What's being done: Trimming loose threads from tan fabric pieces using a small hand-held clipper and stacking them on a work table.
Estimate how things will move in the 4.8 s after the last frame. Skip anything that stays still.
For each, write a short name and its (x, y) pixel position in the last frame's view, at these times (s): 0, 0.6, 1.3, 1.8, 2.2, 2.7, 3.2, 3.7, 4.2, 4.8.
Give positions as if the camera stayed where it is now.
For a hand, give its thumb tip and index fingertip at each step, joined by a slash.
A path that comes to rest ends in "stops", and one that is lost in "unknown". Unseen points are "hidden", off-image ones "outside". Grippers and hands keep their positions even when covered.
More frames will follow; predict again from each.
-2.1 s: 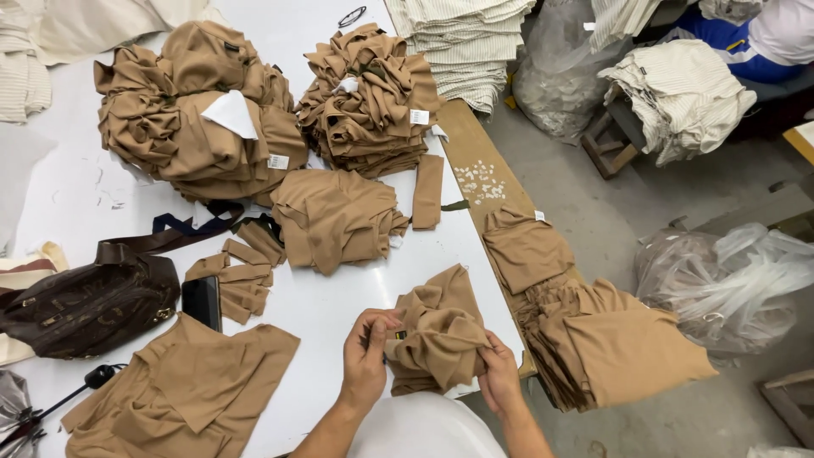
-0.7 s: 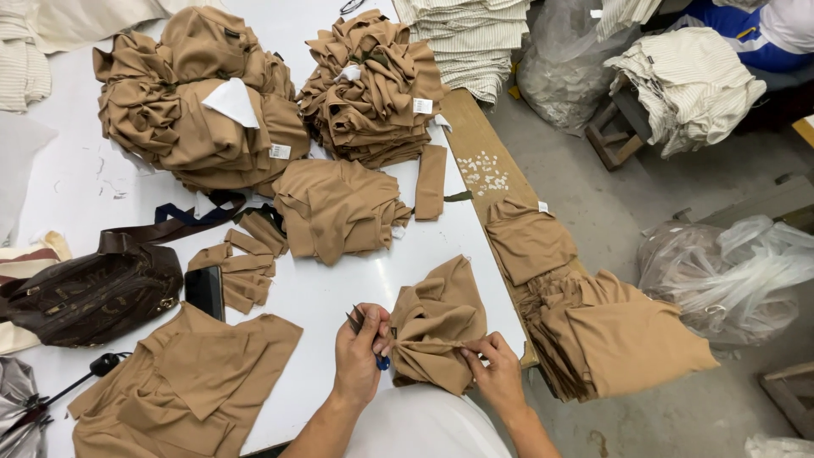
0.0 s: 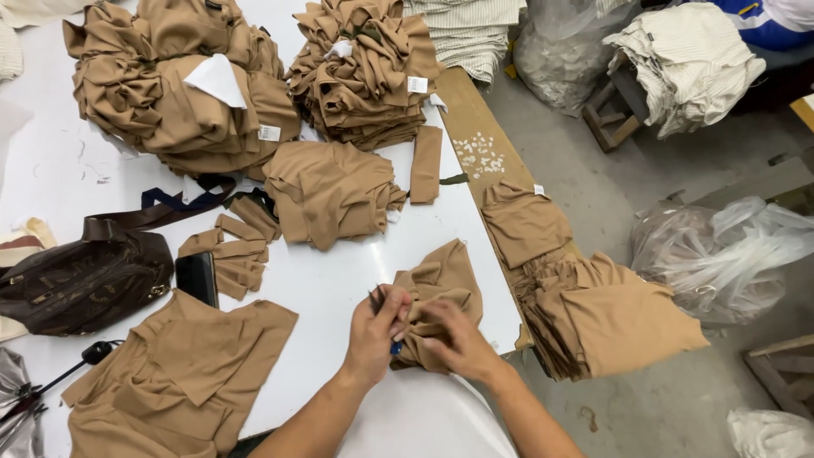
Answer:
tan fabric piece with small black label: (439, 293) (424, 308) (433, 304) (432, 310) (449, 320) (451, 281) (453, 295) (453, 293) (442, 303) (443, 298)
small blue-handled thread clipper: (387, 323) (284, 318) hidden hidden hidden hidden (414, 299) (420, 298) hidden hidden
left hand: (397, 290)/(405, 307) (260, 274)/(271, 274) (428, 306)/(413, 286) (392, 300)/(400, 287) (441, 311)/(434, 322) (446, 304)/(439, 305) (441, 299)/(430, 309) (441, 297)/(433, 312) (399, 262)/(404, 282) (409, 340)/(421, 335)
right hand: (425, 340)/(418, 309) (437, 303)/(433, 302) (446, 293)/(437, 288) (438, 299)/(420, 287) (421, 288)/(409, 276) (441, 314)/(440, 307) (443, 325)/(439, 323) (443, 327)/(437, 323) (443, 331)/(438, 324) (445, 343)/(446, 345)

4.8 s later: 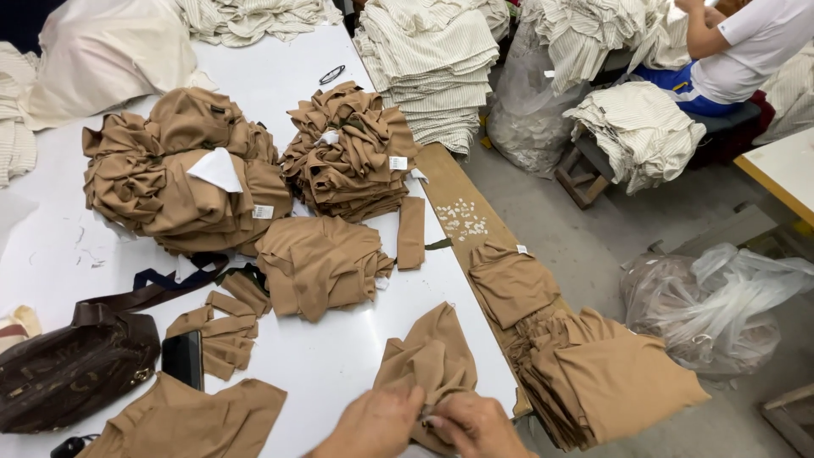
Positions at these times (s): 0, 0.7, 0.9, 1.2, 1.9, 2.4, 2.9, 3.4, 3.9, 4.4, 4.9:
small blue-handled thread clipper: hidden hidden hidden (395, 404) hidden hidden (359, 378) (400, 392) (366, 383) hidden hidden
left hand: (397, 417)/(410, 410) (411, 402)/(393, 407) (404, 392)/(400, 409) (401, 361)/(408, 386) (422, 424)/(404, 430) (363, 358)/(361, 359) (354, 335)/(364, 347) (405, 348)/(417, 368) (371, 335)/(383, 349) (401, 423)/(409, 427) (369, 421)/(371, 424)
right hand: (433, 418)/(435, 421) (436, 398)/(432, 397) (434, 399)/(429, 401) (428, 404)/(424, 406) (426, 418)/(427, 423) (455, 406)/(459, 414) (442, 407)/(465, 429) (416, 415)/(408, 411) (438, 410)/(441, 416) (452, 408)/(463, 419) (480, 392)/(491, 405)

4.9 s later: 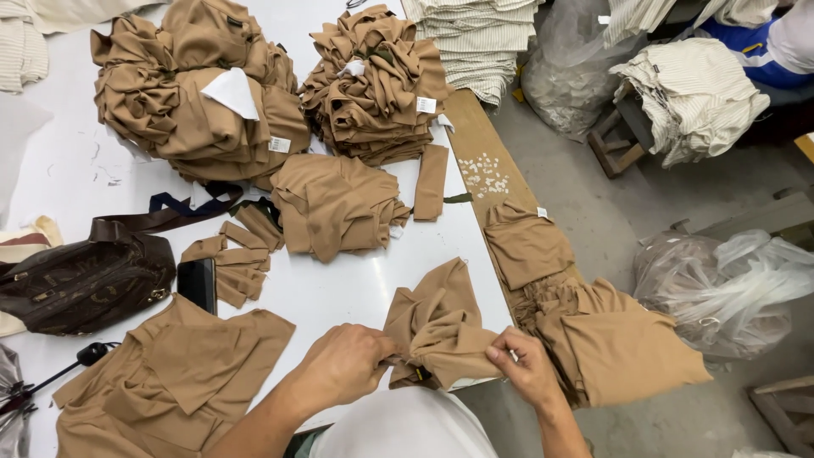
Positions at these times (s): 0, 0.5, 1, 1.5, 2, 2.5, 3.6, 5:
tan fabric piece with small black label: (439, 328) (438, 313) (434, 328) (438, 325) (435, 329) (431, 313) (433, 328) (440, 327)
small blue-handled thread clipper: hidden hidden hidden (377, 332) (336, 324) hidden hidden hidden
left hand: (379, 363)/(380, 365) (429, 344)/(431, 346) (381, 323)/(393, 321) (380, 289)/(392, 292) (353, 288)/(369, 289) (452, 348)/(462, 329) (413, 330)/(413, 339) (425, 312)/(439, 308)
right hand: (489, 348)/(498, 361) (425, 373)/(424, 339) (457, 358)/(450, 356) (449, 359)/(449, 360) (484, 341)/(495, 361) (451, 346)/(445, 343) (474, 347)/(479, 354) (429, 371)/(416, 369)

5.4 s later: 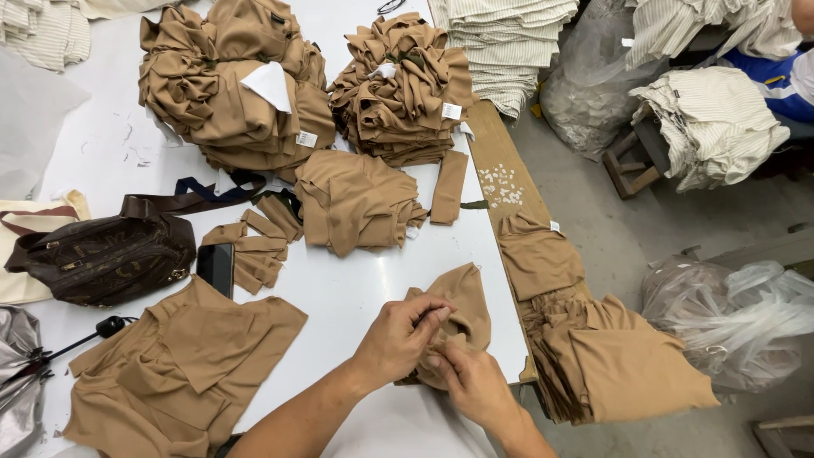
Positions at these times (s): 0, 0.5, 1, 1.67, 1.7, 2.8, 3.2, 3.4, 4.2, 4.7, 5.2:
tan fabric piece with small black label: (453, 323) (443, 323) (444, 328) (449, 335) (450, 334) (444, 324) (440, 305) (442, 306) (449, 333) (451, 336) (446, 331)
left hand: (443, 310)/(455, 310) (419, 349)/(435, 352) (317, 279)/(325, 266) (457, 322)/(460, 305) (458, 319)/(458, 306) (427, 313)/(430, 309) (459, 335)/(441, 316) (453, 330)/(449, 319) (443, 316)/(424, 303) (453, 335)/(453, 329) (433, 314)/(431, 305)
right hand: (435, 358)/(437, 364) (464, 343)/(461, 340) (498, 341)/(498, 357) (469, 323)/(457, 333) (470, 324)/(458, 333) (471, 329)/(480, 301) (474, 310)/(487, 305) (476, 312)/(492, 306) (491, 311)/(476, 315) (493, 311)/(489, 316) (464, 327)/(468, 321)

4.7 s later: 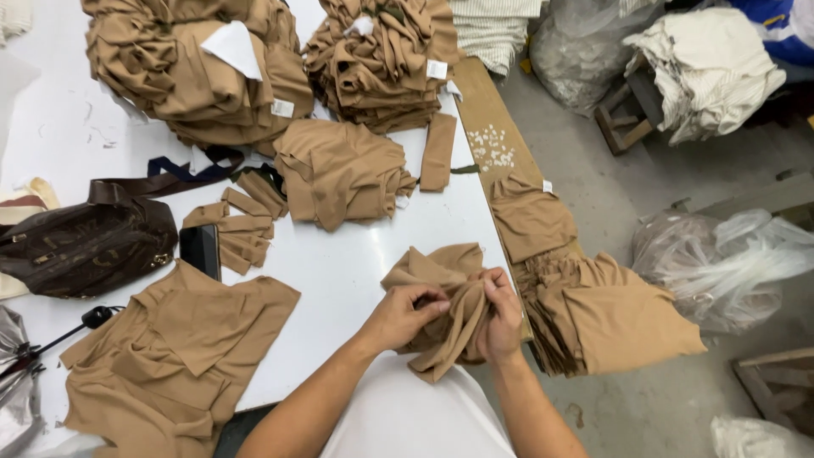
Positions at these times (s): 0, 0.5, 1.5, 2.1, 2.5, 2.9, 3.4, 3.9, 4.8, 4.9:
left hand: (450, 305)/(450, 298) (428, 285)/(426, 276) (420, 328)/(431, 338) (446, 309)/(444, 280) (446, 318)/(441, 287) (448, 318)/(440, 289) (449, 318)/(439, 290) (441, 314)/(433, 288) (440, 309)/(432, 282) (440, 307)/(432, 283)
right hand: (489, 278)/(485, 284) (461, 296)/(464, 289) (463, 266)/(463, 274) (455, 282)/(447, 281) (451, 301)/(442, 291) (456, 299)/(441, 291) (454, 300)/(439, 291) (450, 299)/(436, 289) stops

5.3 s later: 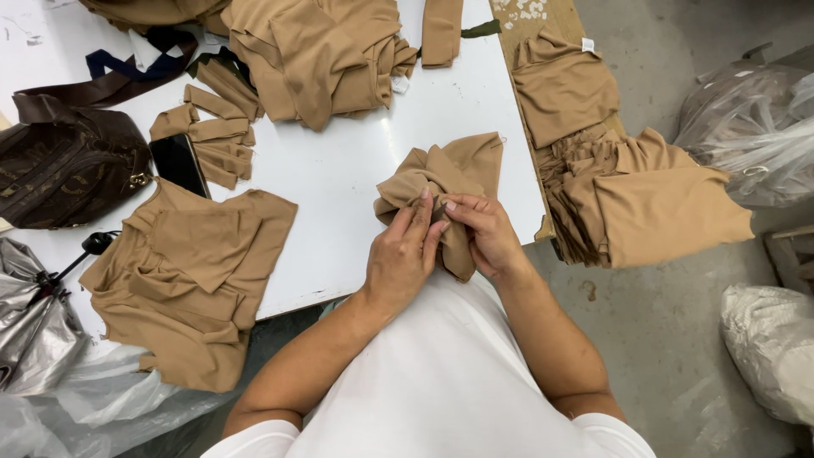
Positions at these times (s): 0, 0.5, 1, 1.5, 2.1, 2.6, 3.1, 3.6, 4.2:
tan fabric piece with small black label: (443, 196) (444, 193) (445, 193) (445, 205) (441, 212) (447, 216) (450, 201) stops
small blue-handled thread clipper: (435, 216) (431, 225) (421, 231) (377, 204) (394, 190) (410, 182) (437, 236) stops
left hand: (442, 223)/(429, 188) (443, 228)/(433, 192) (445, 232)/(432, 195) (404, 198)/(402, 196) (421, 190)/(427, 192) (441, 197)/(439, 185) (449, 233)/(444, 199) stops
right hand: (447, 205)/(433, 200) (447, 212)/(441, 197) (450, 209)/(442, 194) (469, 194)/(467, 179) (449, 222)/(441, 213) (466, 205)/(463, 206) (466, 207)/(445, 200) stops

